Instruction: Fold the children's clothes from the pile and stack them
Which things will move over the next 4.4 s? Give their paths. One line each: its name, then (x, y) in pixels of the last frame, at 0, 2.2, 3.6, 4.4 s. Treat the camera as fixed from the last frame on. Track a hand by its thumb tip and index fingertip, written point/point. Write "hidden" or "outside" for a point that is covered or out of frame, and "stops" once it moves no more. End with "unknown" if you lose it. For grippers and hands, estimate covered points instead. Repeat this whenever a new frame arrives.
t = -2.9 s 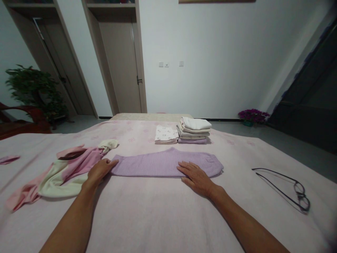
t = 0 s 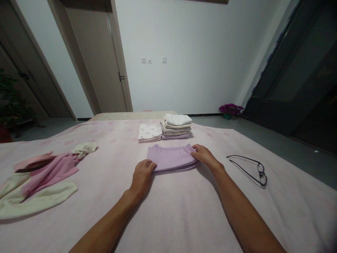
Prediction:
lilac ribbed children's pants: (172, 158) (171, 161) (147, 166) (159, 165)
right hand: (193, 154)/(190, 150) (191, 152)/(199, 146) (140, 185)/(140, 169) (162, 165)/(159, 161)

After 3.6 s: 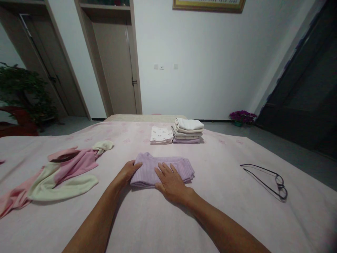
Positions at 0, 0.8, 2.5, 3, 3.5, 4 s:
lilac ribbed children's pants: (161, 167) (173, 167) (172, 147) (161, 131) stops
left hand: (145, 163)/(145, 164) (169, 157)/(171, 153) (138, 164)/(134, 154) (136, 167)/(136, 158) stops
right hand: (155, 184)/(154, 169) (176, 168)/(172, 163) (176, 142)/(176, 139) (165, 129)/(167, 128) (164, 129)/(167, 128) (164, 124)/(167, 120)

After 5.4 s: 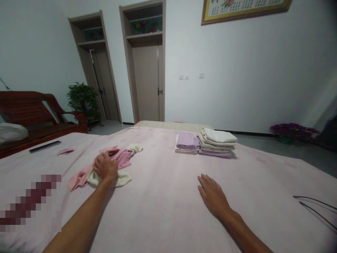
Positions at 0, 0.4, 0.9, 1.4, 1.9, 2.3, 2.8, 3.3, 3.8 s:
pink shirt with cream sleeves: (117, 164) (119, 164) (164, 179) (165, 179) (172, 185) (181, 184) (182, 183) (181, 184) (184, 185)
left hand: (114, 159)/(109, 153) (117, 154)/(114, 155) (178, 171)/(181, 167) (153, 166)/(153, 166) (165, 169)/(166, 169) (163, 170)/(167, 162) (165, 164)/(166, 163) (156, 148)/(156, 148) (182, 170)/(182, 167)
right hand: (201, 187)/(199, 178) (201, 187)/(198, 178) (207, 186)/(199, 181) (199, 187)/(195, 182) (199, 180)/(198, 184) (210, 172)/(204, 170) (214, 180)/(208, 176) (212, 182)/(214, 186) (203, 173)/(194, 175)

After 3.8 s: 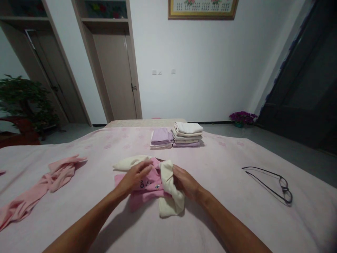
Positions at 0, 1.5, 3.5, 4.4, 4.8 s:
pink shirt with cream sleeves: (154, 183) (133, 185) (160, 191) stops
left hand: (151, 167)/(153, 164) (131, 156)/(124, 164) (128, 148)/(124, 152) (152, 165)/(150, 158) (151, 166)/(150, 158)

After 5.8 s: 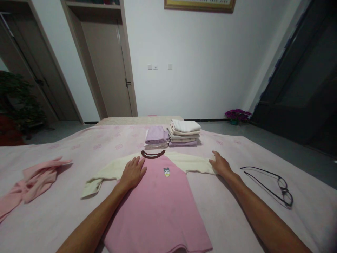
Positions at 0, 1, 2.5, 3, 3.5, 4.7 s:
left hand: (145, 167)/(144, 159) (145, 167)/(144, 159) (88, 177)/(91, 171) unknown
right hand: (211, 159)/(213, 152) (184, 153)/(184, 151) (194, 158)/(195, 153) (194, 158)/(195, 153) (194, 158)/(196, 153) (194, 160)/(191, 160)

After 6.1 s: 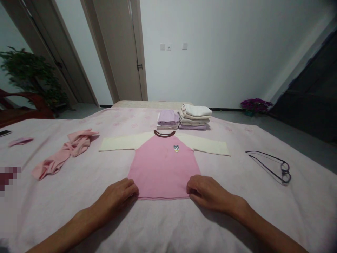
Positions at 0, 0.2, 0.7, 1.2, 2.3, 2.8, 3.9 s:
left hand: (133, 193)/(134, 197) (133, 193)/(134, 197) (151, 175)/(149, 178) (161, 146)/(158, 139) (126, 140)/(126, 137) (111, 142)/(107, 138) (110, 143)/(106, 139)
right hand: (194, 195)/(191, 194) (194, 193)/(191, 195) (183, 166)/(179, 166) (168, 140)/(173, 135) (198, 142)/(199, 136) (209, 142)/(212, 137) (211, 141)/(214, 138)

